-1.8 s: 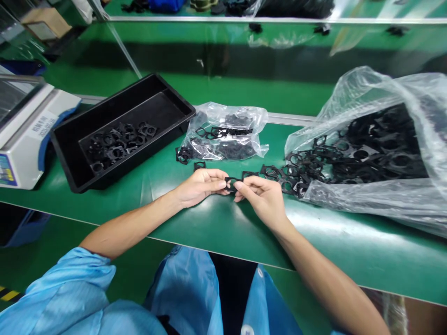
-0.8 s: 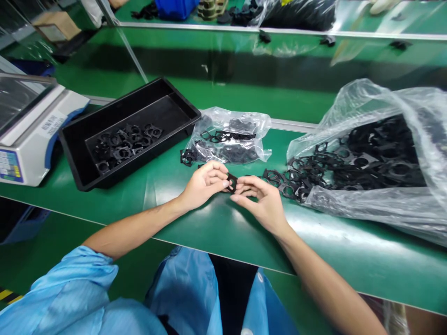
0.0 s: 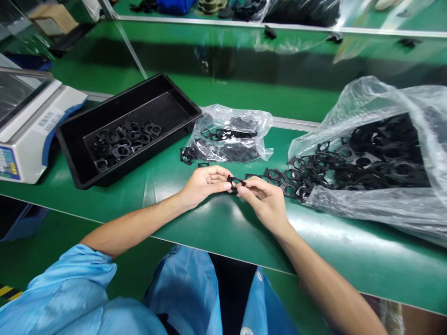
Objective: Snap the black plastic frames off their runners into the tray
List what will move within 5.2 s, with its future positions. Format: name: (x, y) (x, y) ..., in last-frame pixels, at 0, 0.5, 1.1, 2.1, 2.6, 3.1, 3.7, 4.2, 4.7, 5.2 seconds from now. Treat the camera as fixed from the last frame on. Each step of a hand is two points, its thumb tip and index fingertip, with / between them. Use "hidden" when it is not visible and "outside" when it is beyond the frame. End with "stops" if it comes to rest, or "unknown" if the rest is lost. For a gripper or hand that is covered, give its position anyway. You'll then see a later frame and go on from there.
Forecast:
left hand: (235, 185)/(231, 178) (236, 186)/(231, 180) (234, 185)/(231, 181) (235, 184)/(231, 182) (235, 186)/(233, 186) (234, 193)/(233, 188) (236, 186)/(232, 182) (236, 185)/(229, 182) stops
right hand: (236, 187)/(236, 190) (237, 189)/(239, 196) (238, 188)/(238, 199) (238, 188)/(239, 199) (237, 187)/(240, 196) (237, 186)/(237, 194) (240, 187)/(241, 184) (240, 186)/(242, 184) (240, 192)/(240, 182) (235, 196)/(232, 189)

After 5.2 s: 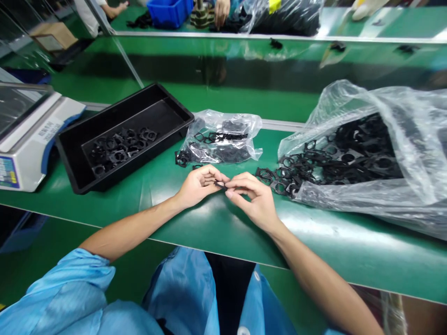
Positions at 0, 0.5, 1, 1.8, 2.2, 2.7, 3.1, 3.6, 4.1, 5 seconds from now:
black plastic frame: (221, 184) (139, 142) hidden hidden hidden hidden hidden hidden hidden hidden
black square plastic plate: (197, 167) (197, 167) (199, 172) (222, 161) (227, 180) (227, 185) stops
black plastic ring frame: hidden hidden (251, 170) (236, 183) (234, 180) (231, 184) (232, 182) (231, 185) stops
left hand: (226, 185)/(219, 180) (151, 144)/(151, 136) (194, 171)/(196, 168) (222, 161)/(223, 155) (226, 179)/(227, 179) (226, 180)/(230, 180) (225, 179)/(228, 179) (225, 179)/(228, 179) (225, 178)/(228, 179) (226, 182)/(229, 183)
right hand: (225, 193)/(223, 187) (257, 174)/(255, 170) (253, 170)/(250, 171) (237, 177)/(239, 182) (233, 180)/(240, 182) (230, 184)/(235, 185) (231, 182)/(237, 184) (228, 186)/(234, 187) stops

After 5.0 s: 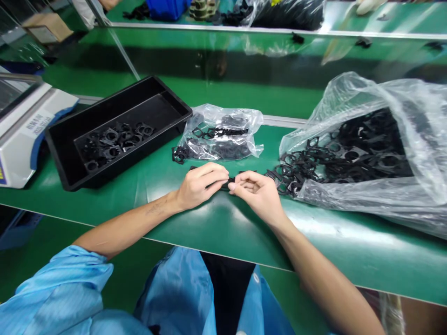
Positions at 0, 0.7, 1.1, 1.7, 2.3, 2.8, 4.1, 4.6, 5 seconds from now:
left hand: (226, 179)/(229, 180) (224, 176)/(223, 174) (224, 178)/(223, 178) (226, 175)/(222, 175) (225, 181)/(230, 181) (226, 176)/(226, 174) (228, 181)/(226, 182) (220, 188)/(221, 179) (225, 185)/(218, 181)
right hand: (226, 183)/(234, 186) (233, 180)/(237, 185) (233, 180)/(236, 185) (232, 180)/(236, 186) (236, 174)/(241, 183) (233, 180)/(235, 180) (233, 183)/(237, 186) (227, 191)/(230, 189) (228, 189)/(229, 188)

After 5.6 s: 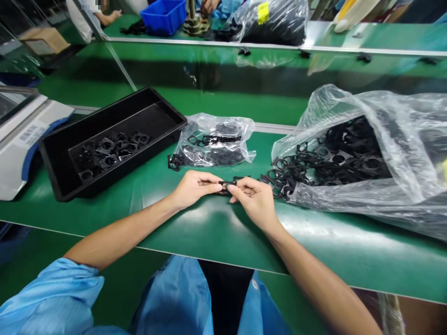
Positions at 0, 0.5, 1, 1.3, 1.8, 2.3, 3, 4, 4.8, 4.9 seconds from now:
black square plastic plate: (226, 187) (223, 186) (223, 194) (222, 195) (217, 188) (223, 180) stops
black plastic ring frame: (226, 187) (224, 186) (224, 195) (222, 195) (217, 188) (223, 180) stops
left hand: (226, 187)/(224, 184) (224, 187)/(222, 183) (225, 197)/(216, 191) (223, 197)/(220, 192) (219, 188)/(214, 183) (221, 178)/(218, 175) (222, 182)/(221, 178) (222, 183)/(219, 179) (221, 180)/(223, 177) (221, 179)/(223, 177)
right hand: (226, 184)/(233, 192) (225, 181)/(234, 192) (223, 190)/(227, 196) (219, 197)/(221, 197) (216, 206)/(221, 191) (226, 183)/(227, 187) (225, 182)/(226, 193) (224, 184)/(226, 191) (227, 183)/(228, 183) (228, 182)/(228, 182)

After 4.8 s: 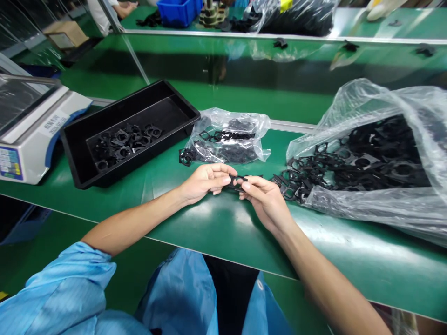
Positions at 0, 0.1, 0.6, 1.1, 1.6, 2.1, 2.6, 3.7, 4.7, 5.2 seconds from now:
black square plastic plate: (237, 181) (238, 182) (237, 182) (235, 183) (236, 184) (232, 186) (236, 185) (237, 182) (120, 140) (120, 140)
black plastic ring frame: (237, 181) (238, 182) (237, 182) (235, 183) (236, 184) (232, 186) (236, 185) (237, 182) (120, 140) (120, 140)
left hand: (235, 179)/(236, 175) (235, 178)/(236, 176) (236, 179)/(233, 178) (235, 177)/(231, 178) (232, 181)/(231, 180) (233, 183)/(229, 180) (232, 183)/(229, 180) (233, 181)/(231, 180) (169, 181)/(185, 164) unknown
right hand: (241, 182)/(241, 183) (242, 182)/(241, 181) (241, 180)/(242, 180) (238, 182)/(240, 181) (238, 184)/(241, 185) (233, 193)/(234, 181) (241, 185)/(240, 186) (239, 183)/(241, 180) (236, 186)/(233, 189) (251, 186)/(245, 187)

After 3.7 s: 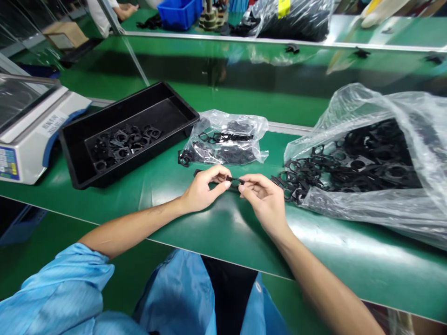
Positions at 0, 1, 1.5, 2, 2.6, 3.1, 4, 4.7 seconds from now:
black square plastic plate: (235, 183) (119, 140) stops
black plastic ring frame: (235, 183) (119, 140) stops
black square plastic plate: (197, 172) (197, 172) (197, 172) (197, 172) (201, 173) (237, 179) (236, 182) (238, 183)
black plastic ring frame: hidden hidden hidden (287, 169) (256, 169) (250, 180) (240, 182) (241, 182)
left hand: (231, 182)/(229, 180) (167, 181)/(183, 165) unknown
right hand: (237, 184)/(239, 181) (234, 186)/(231, 190) (248, 186)/(243, 188) (284, 170)/(285, 165) (261, 169)/(257, 159) (247, 181)/(251, 175) (240, 181)/(242, 187) (240, 186)/(241, 191)

